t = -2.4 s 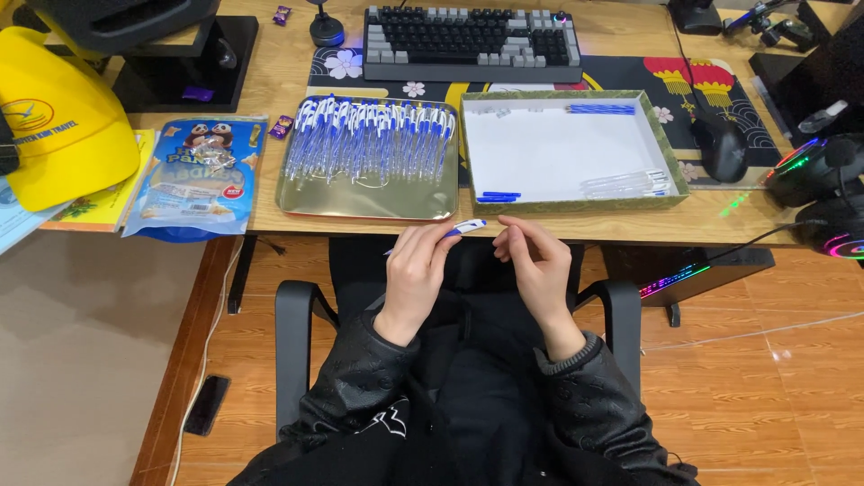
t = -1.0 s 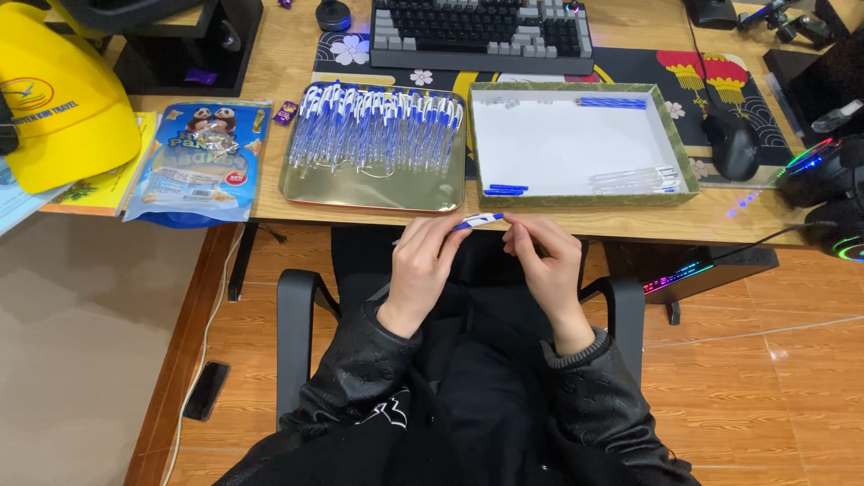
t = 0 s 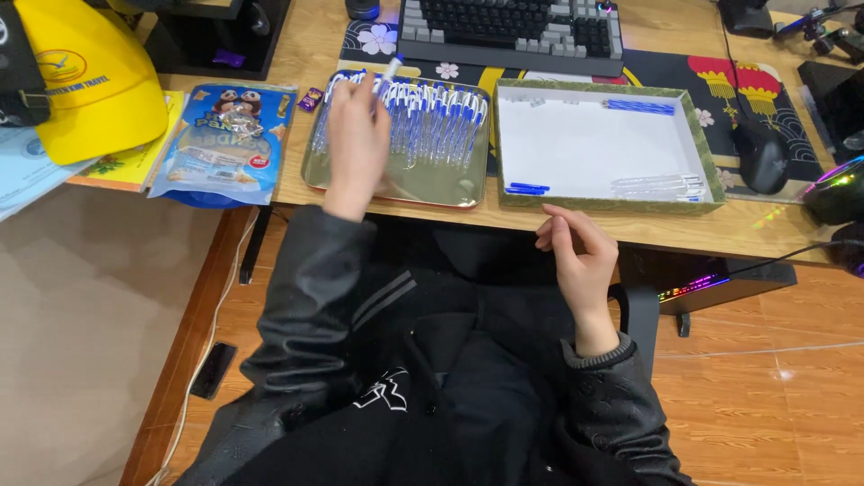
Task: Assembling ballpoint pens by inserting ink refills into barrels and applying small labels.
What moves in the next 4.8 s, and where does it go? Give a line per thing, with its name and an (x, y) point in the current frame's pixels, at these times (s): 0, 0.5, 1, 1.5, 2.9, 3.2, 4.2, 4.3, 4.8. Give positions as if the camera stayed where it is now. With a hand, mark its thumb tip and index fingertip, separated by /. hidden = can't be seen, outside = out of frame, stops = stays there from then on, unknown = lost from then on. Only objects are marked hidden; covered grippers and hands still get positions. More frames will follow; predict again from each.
clear pen barrel with white clip: hidden hidden (659, 181) (660, 158) (450, 113) (455, 133) (481, 159) (482, 160) (457, 136)
left hand: (381, 100)/(373, 70) (406, 122)/(407, 123) (415, 120)/(401, 120) (418, 115)/(413, 112) (449, 127)/(457, 105) (464, 136)/(469, 127) (506, 164)/(507, 132) (510, 164)/(507, 134) (468, 143)/(468, 110)
right hand: (558, 217)/(542, 210) (592, 184)/(574, 203) (629, 176)/(622, 182) (637, 156)/(634, 157) (538, 106)/(528, 95) (538, 101)/(536, 96) (515, 155)/(517, 150) (517, 154)/(516, 151) (555, 99)/(549, 95)

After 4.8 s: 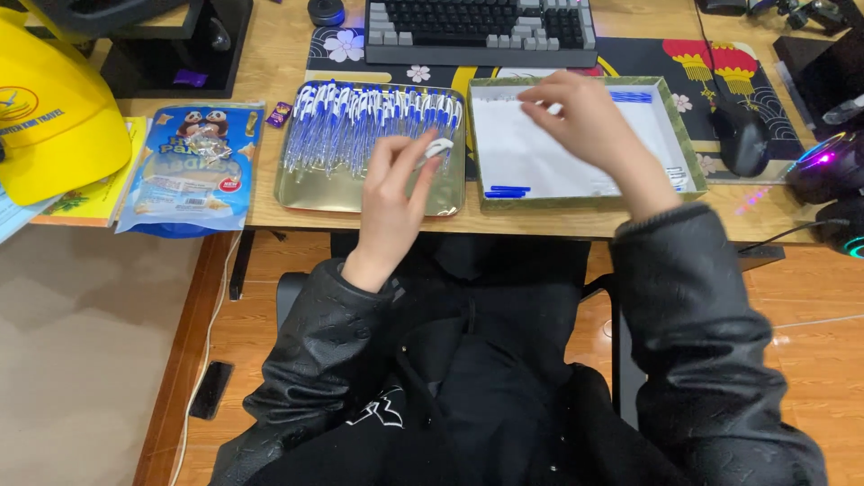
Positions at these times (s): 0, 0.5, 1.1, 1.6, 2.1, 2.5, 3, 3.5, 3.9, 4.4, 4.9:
clear pen barrel with white clip: (424, 157) (406, 142) (412, 148) (410, 154) (436, 168) (443, 181) (439, 176) (404, 163) (395, 146) (395, 144) (404, 166)
thin blue ink refill: hidden hidden (608, 98) (606, 87) (550, 112) (535, 139) (503, 156) hidden hidden hidden hidden
left hand: (435, 162)/(432, 130) (417, 145)/(414, 120) (425, 151)/(426, 131) (432, 154)/(427, 141) (466, 172)/(454, 157) (477, 182)/(464, 168) (471, 177)/(459, 165) (432, 159)/(423, 150) (413, 143)/(412, 127) (411, 140)/(407, 127) (424, 158)/(418, 147)
right hand: (523, 107)/(517, 103) (609, 109)/(610, 123) (610, 104)/(613, 108) (599, 72)/(588, 66) (530, 124)/(518, 117) (520, 152)/(517, 143) (478, 167)/(476, 174) (502, 138)/(499, 111) (511, 106)/(508, 91) (514, 176)/(513, 176) (517, 187)/(518, 182)

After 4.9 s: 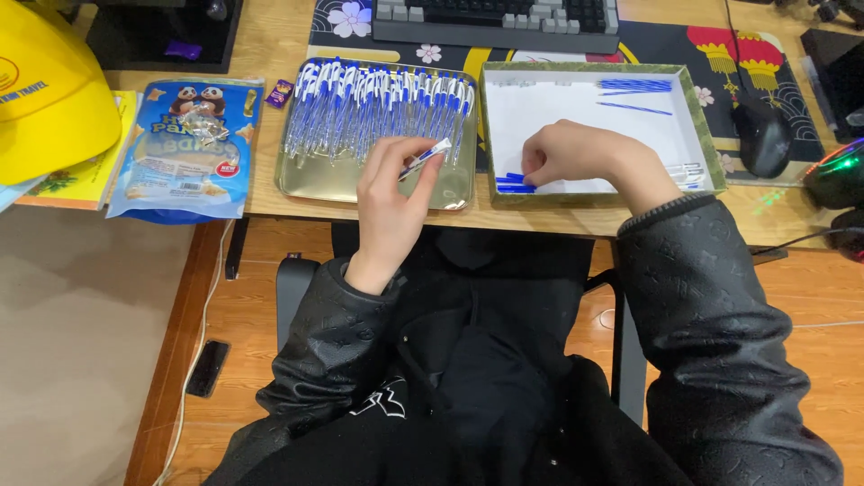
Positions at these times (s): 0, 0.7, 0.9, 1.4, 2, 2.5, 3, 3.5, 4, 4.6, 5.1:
clear pen barrel with white clip: (417, 163) (478, 237) (485, 248) (491, 262) (494, 269) (485, 278) (484, 282) (491, 276) (495, 270) (490, 266) (490, 264)
blue plastic pen plunger: (521, 178) (512, 232) (539, 230) (545, 256) (554, 250) (540, 258) (522, 267) (516, 267) (520, 261) (511, 254) (516, 249)
left hand: (439, 156)/(434, 145) (498, 232)/(494, 223) (505, 246)/(500, 236) (516, 263)/(510, 251) (524, 267)/(509, 260) (519, 276)/(501, 269) (514, 279)/(495, 275) (518, 280)/(504, 270) (515, 276)/(508, 263) (507, 268)/(502, 257) (507, 265)/(500, 256)
right hand: (532, 185)/(532, 179) (506, 229)/(501, 225) (539, 237)/(529, 226) (534, 255)/(528, 249) (544, 254)/(555, 231) (537, 261)/(539, 244) (533, 264)/(527, 255) (522, 266)/(516, 259) (529, 260)/(518, 245) (529, 269)/(516, 247) (531, 266)/(513, 254)

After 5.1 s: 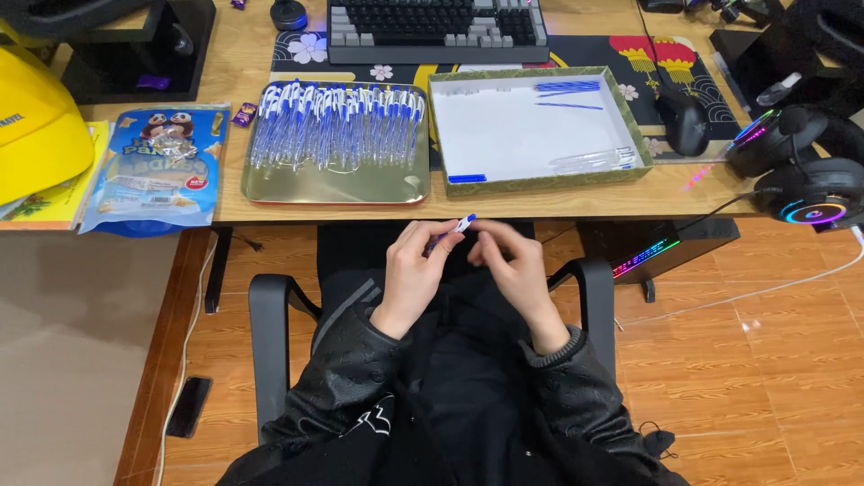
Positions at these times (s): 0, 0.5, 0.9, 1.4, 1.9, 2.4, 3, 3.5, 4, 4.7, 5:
clear pen barrel with white clip: (447, 235) (457, 232) (444, 225) (447, 226) (441, 229) (369, 147) hidden hidden hidden hidden hidden
clear pen barrel with white clip: hidden hidden hidden hidden hidden hidden hidden (594, 153) (570, 88) (442, 119) (402, 131)
blue plastic pen plunger: (468, 219) (494, 223) (481, 211) (484, 215) (483, 215) hidden hidden hidden hidden hidden hidden
left hand: (462, 234)/(455, 226) (460, 235)/(464, 224) (450, 230)/(454, 214) (455, 231)/(456, 217) (453, 231)/(454, 213) (364, 161)/(370, 155) (377, 127)/(370, 132) (358, 150)/(360, 144) (409, 158)/(413, 146) (408, 149)/(420, 128) (385, 151)/(395, 135)
right hand: (485, 235)/(467, 225) (505, 228)/(497, 209) (471, 245)/(481, 196) (484, 245)/(490, 201) (488, 242)/(486, 202) (506, 227)/(501, 196) (563, 159)/(545, 154) (581, 150)/(580, 152) (565, 93)/(563, 94) (458, 72)/(450, 90) (504, 88)/(496, 83)

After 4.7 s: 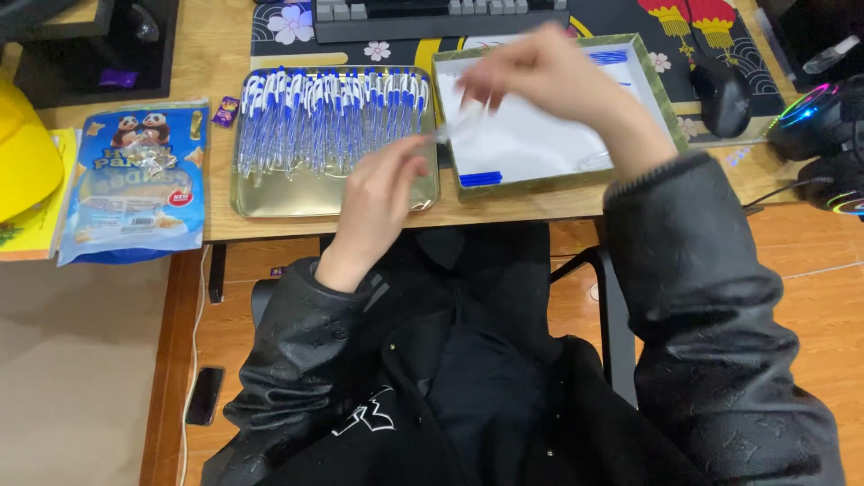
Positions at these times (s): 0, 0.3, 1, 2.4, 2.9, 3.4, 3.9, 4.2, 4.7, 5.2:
clear pen barrel with white clip: (452, 128) (404, 141) (431, 166) (436, 210) (427, 212) (429, 211) (425, 208) (417, 190) (412, 187) (413, 197)
thin blue ink refill: (593, 88) (593, 88) (593, 88) (593, 88) (593, 88) (593, 88) (590, 86) (580, 98) (520, 88) (503, 122)
left hand: (413, 164)/(426, 140) (386, 166)/(397, 146) (418, 180)/(427, 164) (428, 225)/(431, 212) (426, 222)/(425, 211) (426, 222)/(425, 210) (427, 220)/(426, 210) (420, 208)/(415, 199) (413, 199)/(412, 190) (418, 209)/(414, 200)
right hand: (471, 73)/(460, 91) (518, 70)/(508, 63) (529, 108)/(522, 98) (474, 198)/(483, 185) (472, 190)/(482, 172) (467, 195)/(475, 167) (603, 91)/(605, 94) (601, 101)/(604, 111) (529, 108)/(513, 100) (509, 106)/(497, 104)

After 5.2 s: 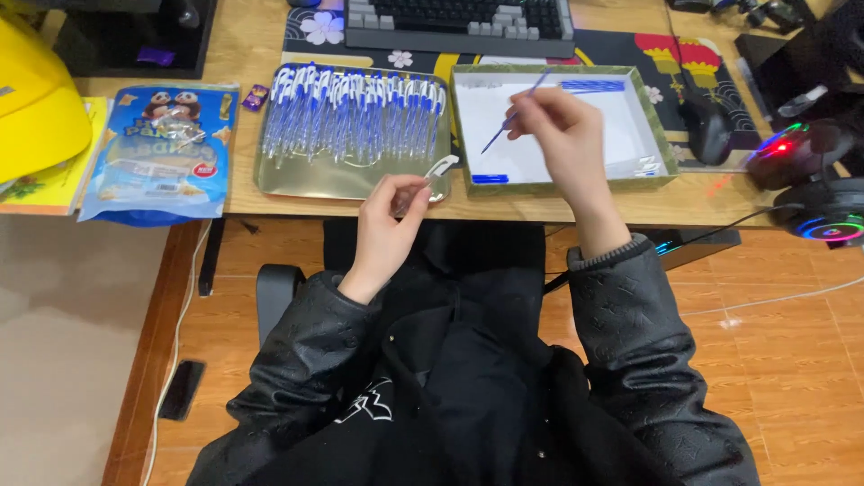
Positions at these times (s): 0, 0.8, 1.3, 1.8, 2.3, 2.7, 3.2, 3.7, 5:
clear pen barrel with white clip: (425, 180) (425, 181) (422, 180) (423, 184) (426, 191) (427, 202) (428, 203) (442, 211) (443, 216)
thin blue ink refill: (514, 113) (433, 174) hidden hidden hidden hidden hidden hidden hidden
blue plastic pen plunger: hidden hidden (487, 175) (485, 164) (478, 161) (457, 200) (462, 211) (500, 185) (491, 191)
left hand: (429, 191)/(425, 182) (426, 188)/(421, 179) (427, 189)/(421, 178) (429, 193)/(425, 183) (436, 196)/(427, 185) (440, 208)/(433, 195) (434, 211)/(438, 192) (445, 218)/(448, 201) (448, 223)/(452, 202)
right hand: (520, 100)/(510, 98) (487, 142)/(478, 138) (486, 177)/(484, 170) (493, 168)/(491, 166) (474, 164)/(466, 152) (454, 204)/(449, 197) (447, 219)/(447, 207) (491, 190)/(491, 171) (480, 198)/(480, 191)

